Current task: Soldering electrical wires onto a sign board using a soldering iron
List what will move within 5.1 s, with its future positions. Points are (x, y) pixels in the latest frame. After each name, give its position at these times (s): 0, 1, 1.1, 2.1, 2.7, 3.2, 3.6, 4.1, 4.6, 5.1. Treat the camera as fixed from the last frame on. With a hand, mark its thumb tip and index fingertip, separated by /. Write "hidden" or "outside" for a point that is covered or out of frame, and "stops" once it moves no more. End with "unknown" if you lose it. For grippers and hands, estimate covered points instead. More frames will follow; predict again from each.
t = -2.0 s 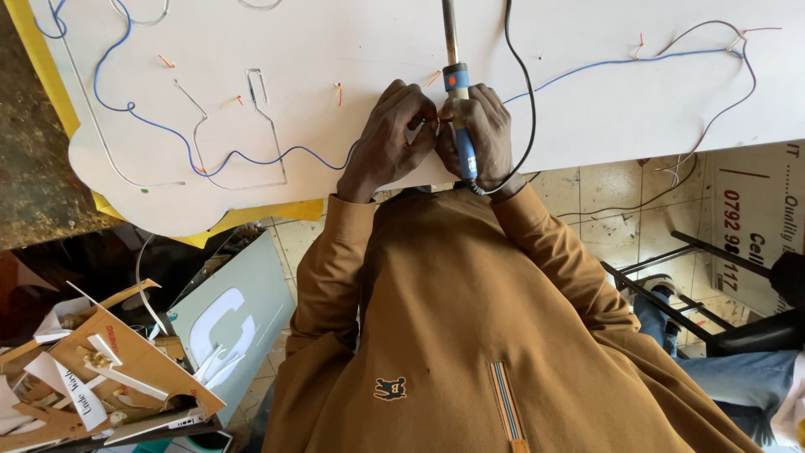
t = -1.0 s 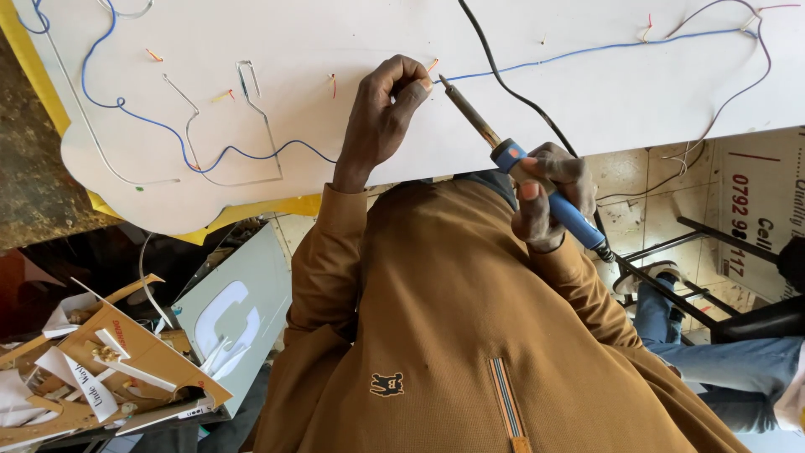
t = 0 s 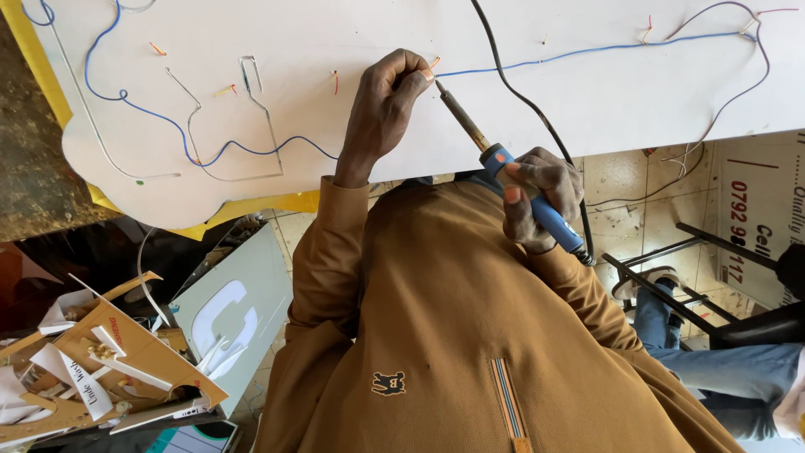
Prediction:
blue-handled soldering iron: (498, 160) (473, 53) (459, 54) (462, 50) (457, 51) (462, 45) (458, 47) stops
long blue wire: (436, 76) (441, 92) stops
left hand: (427, 76)/(421, 93) (431, 96)/(428, 103) (432, 96)/(428, 104) (428, 102)/(428, 108) (431, 99)/(428, 104) (434, 94)/(432, 91) (431, 92)/(426, 101) (432, 96)/(437, 83) (429, 95)/(429, 93) (433, 94)/(428, 98)
right hand: (513, 187)/(513, 177) (454, 92)/(458, 98) (446, 91)/(450, 98) (447, 93)/(453, 87) (445, 96)/(450, 88) (448, 85)/(454, 78) (445, 90)/(449, 82) (448, 86)/(453, 85) stops

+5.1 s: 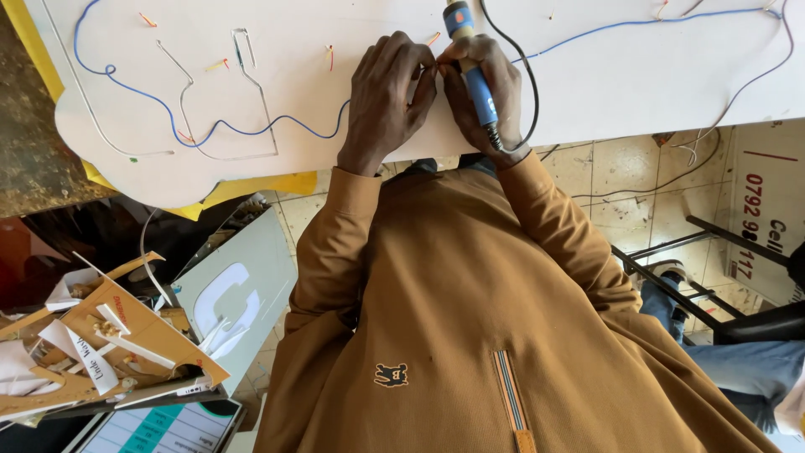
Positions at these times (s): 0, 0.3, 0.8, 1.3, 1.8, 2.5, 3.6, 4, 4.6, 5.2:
blue-handled soldering iron: (458, 19) (457, 19) (492, 22) (500, 22) (513, 17) (501, 12) outside outside outside outside
long blue wire: (436, 67) (434, 67) (437, 66) (439, 62) (452, 62) (452, 43) (442, 66) stops
left hand: (430, 66)/(426, 71) (429, 73)/(426, 71) (418, 72)/(416, 75) (418, 62)/(414, 63) (421, 54)/(420, 36) (430, 27)/(430, 40) (442, 36)/(439, 33) (437, 22)/(432, 30) (446, 55)/(426, 50) (425, 48)/(424, 49)
right hand: (444, 61)/(453, 58) (443, 62)/(450, 59) (467, 65)/(465, 64) (474, 60)/(472, 62) (490, 57)/(488, 64) (487, 58)/(471, 55) (460, 37)/(461, 42) (475, 39)/(476, 46) (467, 43)/(470, 47) (443, 37)/(437, 33)

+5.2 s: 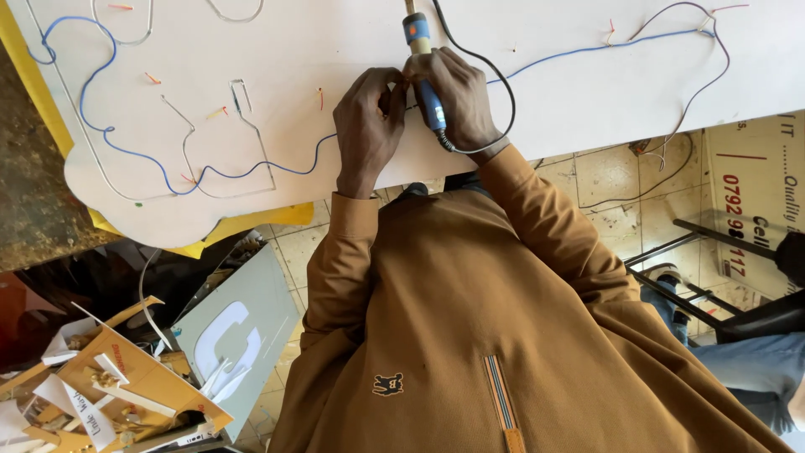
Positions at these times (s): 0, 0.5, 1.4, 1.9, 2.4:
blue-handled soldering iron: (416, 29) (453, 15) (445, 12) (437, 7) (444, 15)
long blue wire: (410, 107) (410, 107) (421, 97) (415, 83) (412, 75)
left hand: (402, 84)/(401, 85) (418, 72)/(416, 71) (421, 67)/(417, 74) (418, 75)/(421, 65) (418, 76)/(435, 43)
right hand: (418, 74)/(412, 70) (437, 66)/(439, 62) (437, 61)/(437, 59) (429, 61)/(430, 59) (431, 58)/(431, 56)

